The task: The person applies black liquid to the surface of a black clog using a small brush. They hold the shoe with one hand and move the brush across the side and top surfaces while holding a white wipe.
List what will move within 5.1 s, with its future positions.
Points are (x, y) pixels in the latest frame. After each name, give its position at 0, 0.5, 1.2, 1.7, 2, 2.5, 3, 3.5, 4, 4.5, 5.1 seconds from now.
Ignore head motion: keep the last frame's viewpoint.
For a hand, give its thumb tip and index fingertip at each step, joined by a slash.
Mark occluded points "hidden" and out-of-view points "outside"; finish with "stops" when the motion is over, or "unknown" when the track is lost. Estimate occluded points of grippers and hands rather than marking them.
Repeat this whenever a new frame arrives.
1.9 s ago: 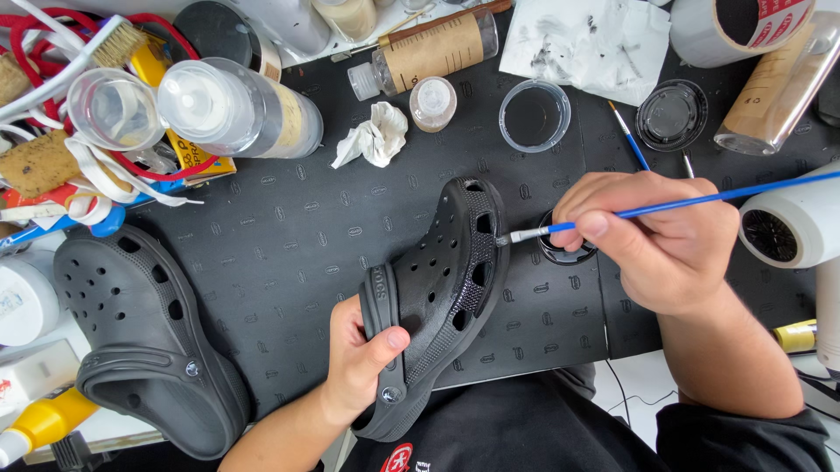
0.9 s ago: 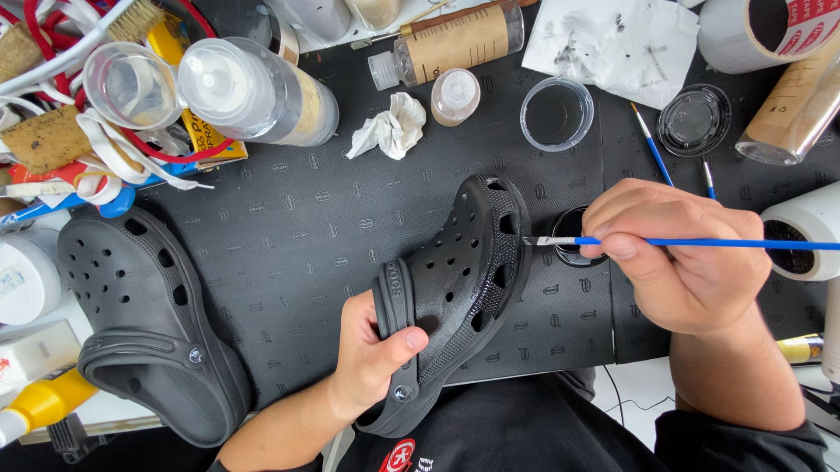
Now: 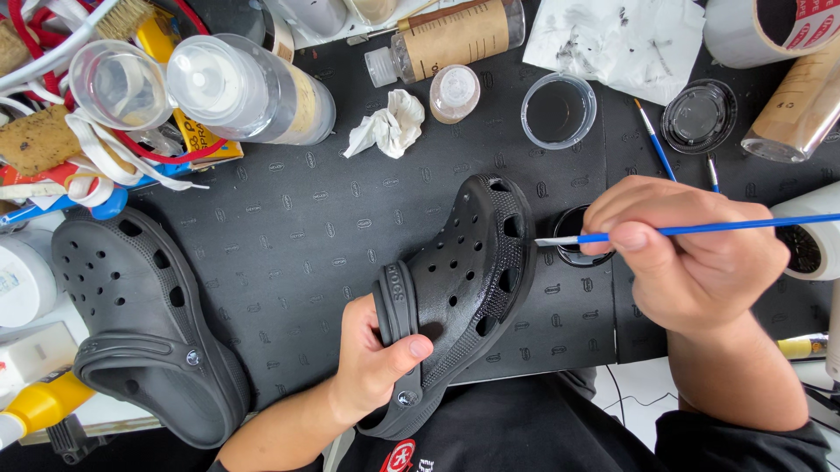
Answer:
blue-handled flat paintbrush: (702, 228) (688, 224) (691, 219) (689, 236) (697, 243) (708, 239) (702, 312) (703, 321) (705, 316) (680, 296) (643, 385)
left hand: (424, 343)/(416, 338) (427, 340)/(418, 339) (429, 341)/(417, 343) (426, 344)/(432, 327) (427, 347)/(425, 334) (424, 342)/(412, 345) (408, 334)/(413, 327) (405, 333)/(414, 322) (407, 329)/(413, 325) stops
right hand: (619, 214)/(620, 217) (605, 214)/(609, 217) (605, 200)/(610, 216) (594, 214)/(599, 221) (603, 211)/(611, 233) (621, 205)/(626, 230) (585, 280)/(603, 271) (593, 298)/(609, 280) (592, 303)/(603, 288) (580, 256)/(593, 252) (546, 340)/(574, 317)

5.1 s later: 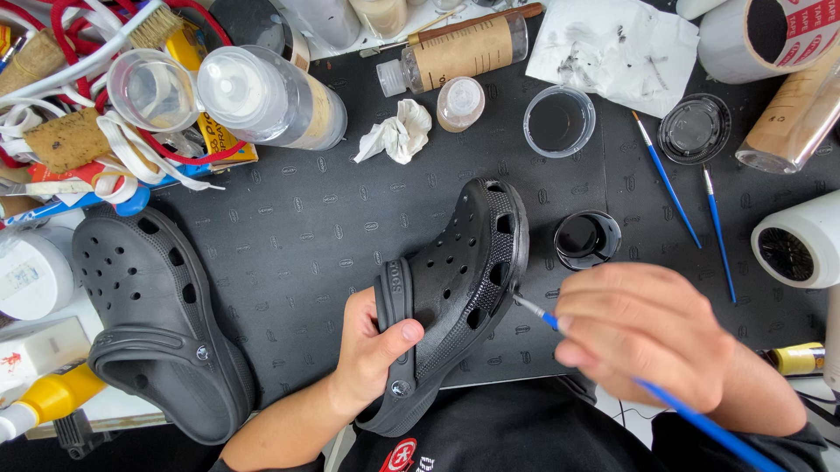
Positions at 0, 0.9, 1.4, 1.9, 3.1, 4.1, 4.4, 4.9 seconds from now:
blue-handled flat paintbrush: (639, 380) (659, 365) (676, 335) (680, 282) (691, 298) (670, 302) (652, 345) (634, 366)
left hand: (416, 325)/(415, 331) (418, 323)/(413, 331) (413, 325)/(418, 323) (438, 350)/(439, 337) (417, 331)/(419, 328) (431, 341)/(428, 337) (433, 339)/(430, 335) (442, 339)/(444, 331)
right hand: (547, 337)/(574, 315) (569, 313)/(590, 296) (576, 303)/(594, 287) (594, 265)/(600, 245) (592, 279)/(596, 280) (587, 276)/(592, 259) (557, 302)/(577, 278) (546, 329)/(569, 298)

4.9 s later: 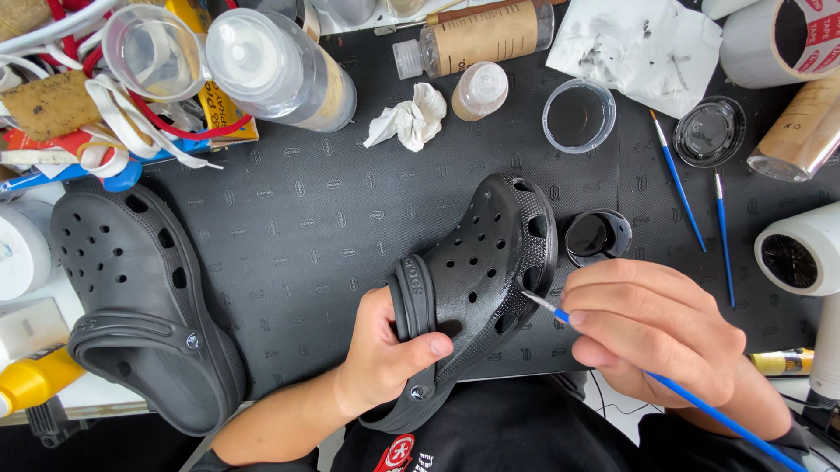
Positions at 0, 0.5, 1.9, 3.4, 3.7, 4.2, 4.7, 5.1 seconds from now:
black clog: (462, 299) (462, 301) (458, 298) (457, 296) (452, 294) (451, 295) (447, 293) (446, 290)
blue-handled flat paintbrush: (656, 376) (652, 389) (595, 415) (700, 329) (700, 322) (688, 370) (684, 392) (704, 351)
left hand: (445, 339)/(445, 330) (448, 339)/(448, 328) (447, 333)/(452, 316) (427, 325)/(431, 320) (426, 322)/(416, 325) (422, 320)/(425, 318) (417, 316)/(430, 305) (417, 313)/(431, 299)
right hand: (563, 335)/(588, 303) (561, 364)/(580, 323) (529, 395)/(553, 352) (600, 310)/(602, 296) (625, 289)/(629, 273) (581, 338)/(588, 321) (581, 334)/(596, 317) (596, 316)/(599, 298)

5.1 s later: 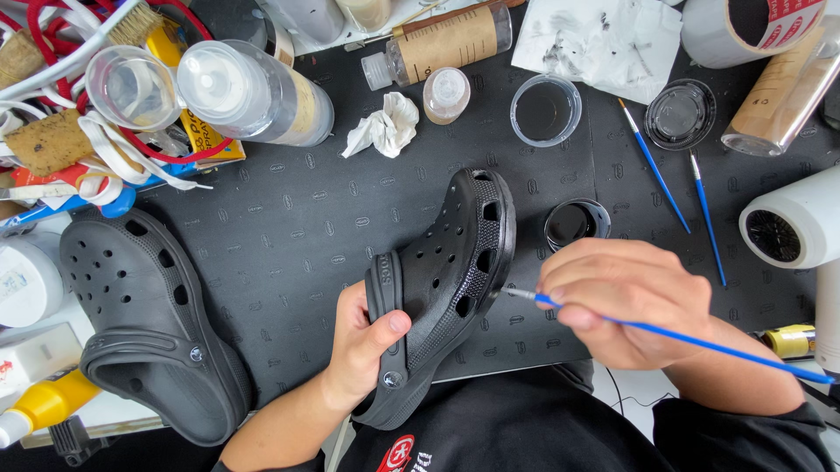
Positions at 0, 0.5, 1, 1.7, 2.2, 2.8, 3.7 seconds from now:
black clog: (432, 295) (430, 296) (429, 293) (429, 293) (428, 290) (434, 268) (404, 267)
blue-handled flat paintbrush: (659, 330) (682, 243) (677, 228) (674, 343) (684, 383) (691, 212) (671, 201)
left hand: (403, 319)/(420, 305) (399, 314)/(422, 297) (400, 307)/(419, 298) (397, 308)/(420, 294) (394, 304)/(421, 289) (383, 337)/(404, 299) (357, 339)/(385, 289)
right hand: (558, 305)/(561, 289) (602, 219)/(591, 222) (594, 210)/(588, 216) (576, 300)/(579, 282) (596, 360)/(605, 335) (674, 185)/(681, 173) (672, 208)/(679, 173)

